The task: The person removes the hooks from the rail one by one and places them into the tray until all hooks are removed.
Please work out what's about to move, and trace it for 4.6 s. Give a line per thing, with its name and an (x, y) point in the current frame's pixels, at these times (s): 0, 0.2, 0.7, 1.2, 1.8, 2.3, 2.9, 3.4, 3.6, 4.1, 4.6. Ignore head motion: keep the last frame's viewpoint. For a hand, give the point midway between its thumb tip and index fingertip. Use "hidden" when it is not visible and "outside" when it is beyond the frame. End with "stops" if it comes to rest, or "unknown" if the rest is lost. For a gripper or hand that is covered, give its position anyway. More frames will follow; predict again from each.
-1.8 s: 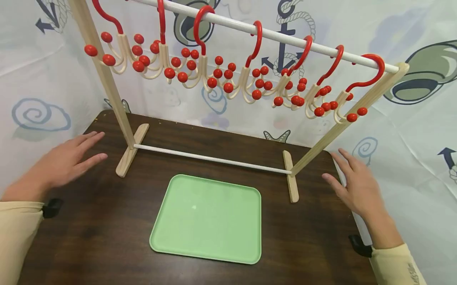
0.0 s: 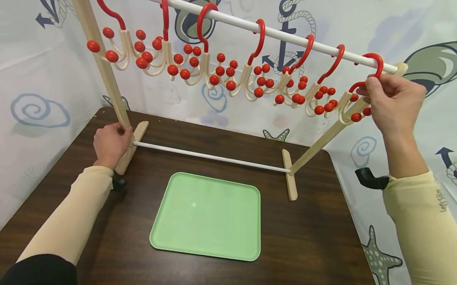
red and cream multi-prong hook: (348, 96) (354, 93) (369, 98) (358, 136) (278, 183) (256, 194) stops
right hand: (363, 75) (372, 70) (397, 75) (379, 119) (280, 176) (254, 187) (252, 191) (254, 192) (257, 197) (283, 190) (326, 126)

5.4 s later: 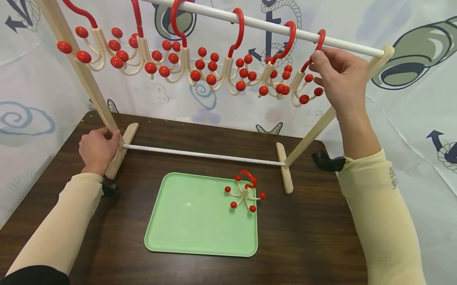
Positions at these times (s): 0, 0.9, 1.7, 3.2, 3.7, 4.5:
red and cream multi-prong hook: (298, 78) (311, 75) (336, 84) (251, 221) (243, 223) (240, 218)
right hand: (308, 53) (320, 45) (358, 56) (253, 211) (241, 222) (238, 225)

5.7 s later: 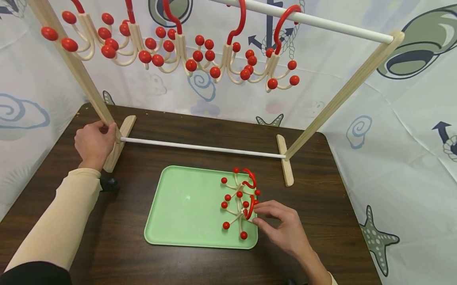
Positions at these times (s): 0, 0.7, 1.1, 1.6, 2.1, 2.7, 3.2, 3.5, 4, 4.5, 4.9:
red and cream multi-prong hook: (273, 61) (273, 61) (273, 61) (273, 61) (273, 61) (274, 59) (284, 54) (295, 61) (295, 80) (263, 131) (232, 155)
right hand: (248, 217) (268, 186) (283, 130) (279, 56) (268, 43) (271, 43) (283, 34) (295, 40) (295, 65) (261, 123) (230, 150)

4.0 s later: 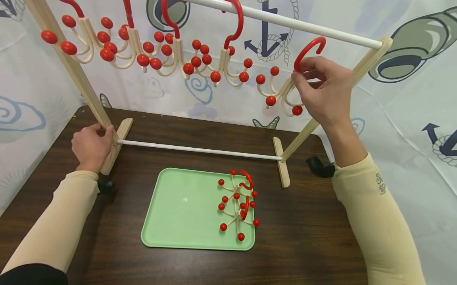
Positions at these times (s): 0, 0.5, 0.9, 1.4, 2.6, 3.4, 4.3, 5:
red and cream multi-prong hook: (289, 83) (258, 132) (229, 156) (211, 175) (213, 183) stops
right hand: (289, 69) (257, 125) (226, 151) (207, 171) (207, 178) (210, 181) (215, 181) (223, 166)

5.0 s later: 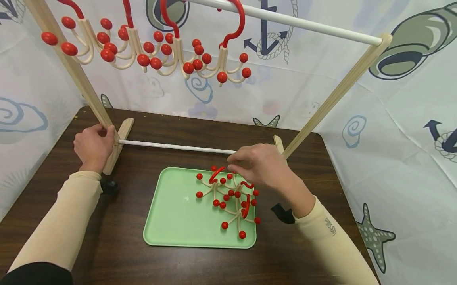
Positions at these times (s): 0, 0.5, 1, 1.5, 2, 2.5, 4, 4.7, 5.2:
red and cream multi-prong hook: (223, 55) (223, 55) (223, 55) (223, 54) (226, 52) (241, 50) (216, 189) (212, 209) (211, 213)
right hand: (223, 165) (238, 102) (241, 35) (230, 31) (234, 27) (250, 23) (217, 183) (211, 207) (209, 211)

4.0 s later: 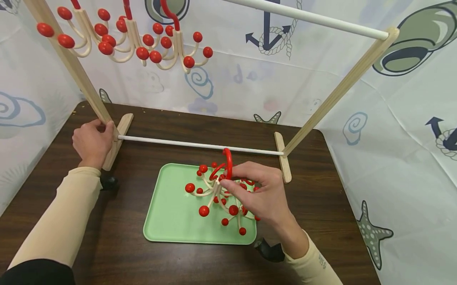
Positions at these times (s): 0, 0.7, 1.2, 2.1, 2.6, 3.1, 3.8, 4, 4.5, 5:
red and cream multi-prong hook: (218, 187) (213, 207) (212, 211) (217, 212) stops
right hand: (218, 181) (212, 205) (210, 209) (210, 210) (211, 212) (211, 214) (214, 216) (216, 214) (218, 171) (225, 87)

